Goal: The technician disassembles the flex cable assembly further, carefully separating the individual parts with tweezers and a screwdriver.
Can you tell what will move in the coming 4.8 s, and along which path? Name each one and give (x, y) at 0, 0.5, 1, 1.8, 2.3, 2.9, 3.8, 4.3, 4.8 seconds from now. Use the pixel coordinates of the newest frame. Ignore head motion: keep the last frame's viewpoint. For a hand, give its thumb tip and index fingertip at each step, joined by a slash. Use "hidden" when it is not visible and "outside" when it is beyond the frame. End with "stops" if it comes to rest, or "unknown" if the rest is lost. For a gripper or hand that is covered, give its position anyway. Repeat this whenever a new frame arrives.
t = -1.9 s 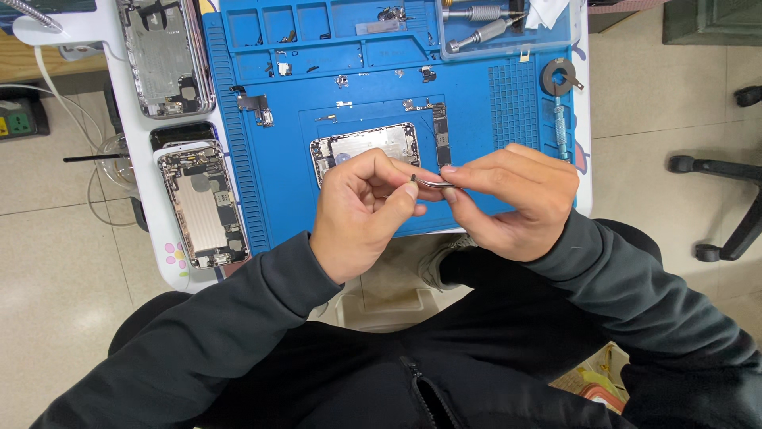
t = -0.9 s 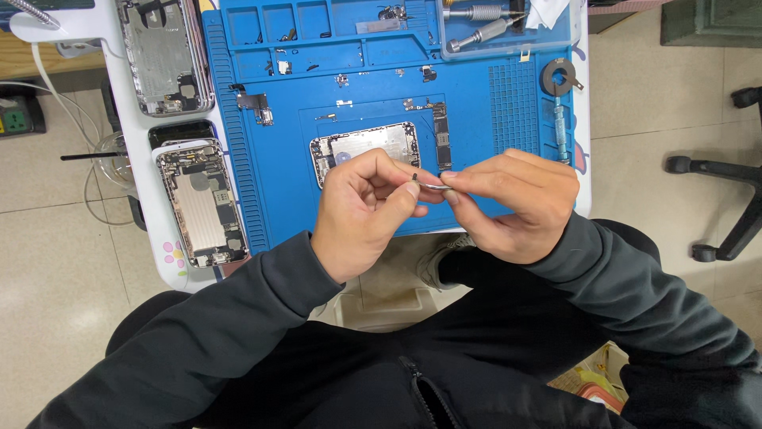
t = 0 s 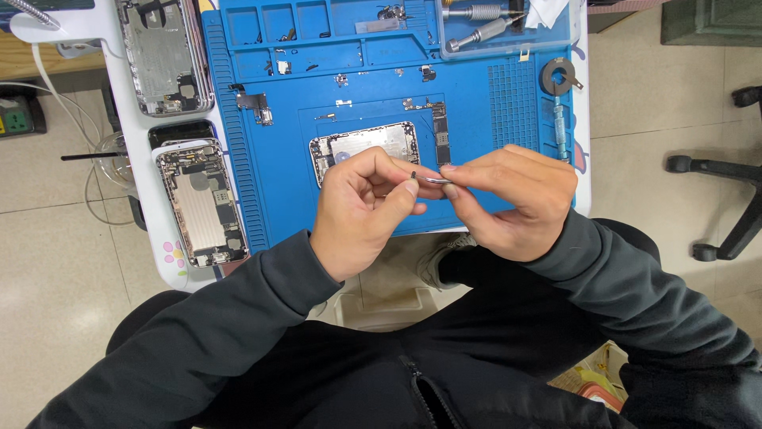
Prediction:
curved metal tweezers: (448, 182) (506, 121) stops
tiny black flex cable part: (413, 175) (425, 167) (423, 163) (427, 183) (428, 180) (429, 179) (428, 182) (430, 179) (434, 183)
left hand: (417, 184)/(411, 189) (426, 180)/(426, 180) (423, 171)/(433, 173) (429, 188)/(428, 187) (424, 181)/(432, 185) (419, 179)/(434, 173) (422, 183)/(434, 182) (423, 184)/(434, 181) (435, 191)/(437, 182)
right hand: (446, 180)/(444, 173) (487, 120)/(486, 107) (500, 116)/(497, 106) (437, 175)/(429, 179) (435, 177)/(431, 186) (434, 174)/(429, 186) (435, 173)/(430, 184) (440, 172)/(436, 181) (441, 179)/(437, 189)

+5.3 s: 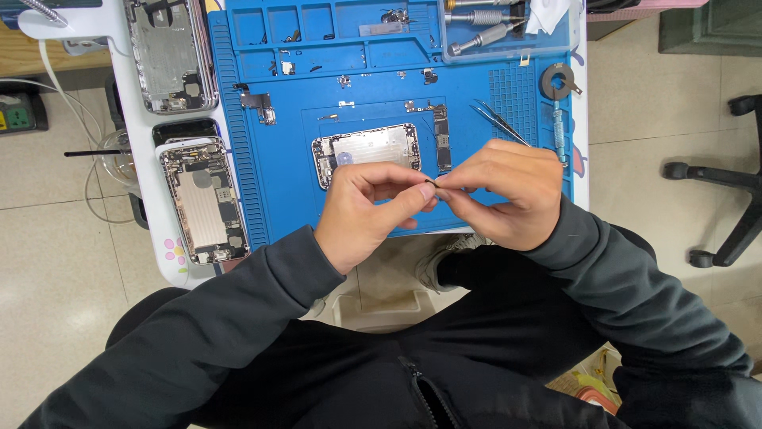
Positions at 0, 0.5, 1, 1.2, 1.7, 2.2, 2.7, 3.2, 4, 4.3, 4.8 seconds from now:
left hand: (433, 191)/(436, 183) (418, 165)/(433, 174) (422, 168)/(424, 182) (415, 159)/(422, 184) (432, 180)/(437, 175) (428, 184)/(438, 184) (431, 185)/(437, 188) (425, 175)/(435, 183) (430, 183)/(437, 191) (431, 186)/(432, 193) (417, 175)/(419, 191)
right hand: (439, 180)/(435, 190) (446, 175)/(446, 183) (450, 171)/(450, 177) (452, 169)/(451, 175) (443, 173)/(444, 186) (446, 177)/(444, 187) (442, 178)/(444, 185) (450, 173)/(451, 178) (445, 177)/(444, 183) (442, 182)/(442, 191) (451, 185)/(452, 190)

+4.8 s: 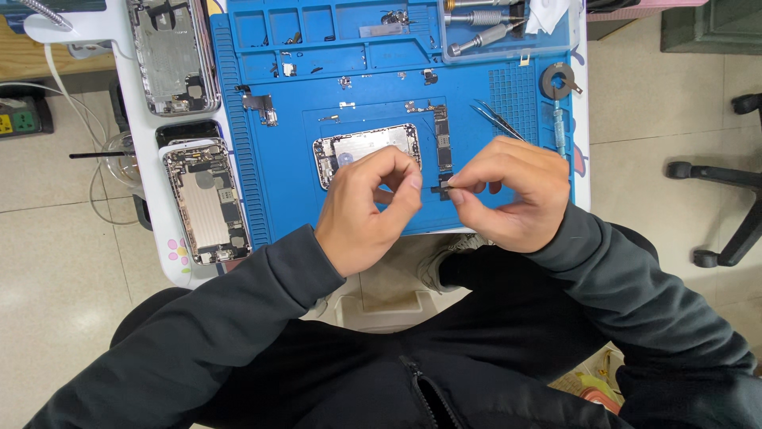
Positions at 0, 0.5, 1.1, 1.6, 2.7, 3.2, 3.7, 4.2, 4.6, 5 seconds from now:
left hand: (416, 174)/(419, 190) (434, 185)/(440, 193) (431, 189)/(432, 193) (433, 193)/(431, 203) (425, 199)/(425, 211) (422, 198)/(422, 210) (429, 203)/(421, 211) stops
right hand: (450, 183)/(452, 188) (447, 178)/(449, 185) (441, 184)/(442, 183) (441, 192)/(440, 191) (441, 192)/(449, 203) (442, 191)/(445, 199) stops

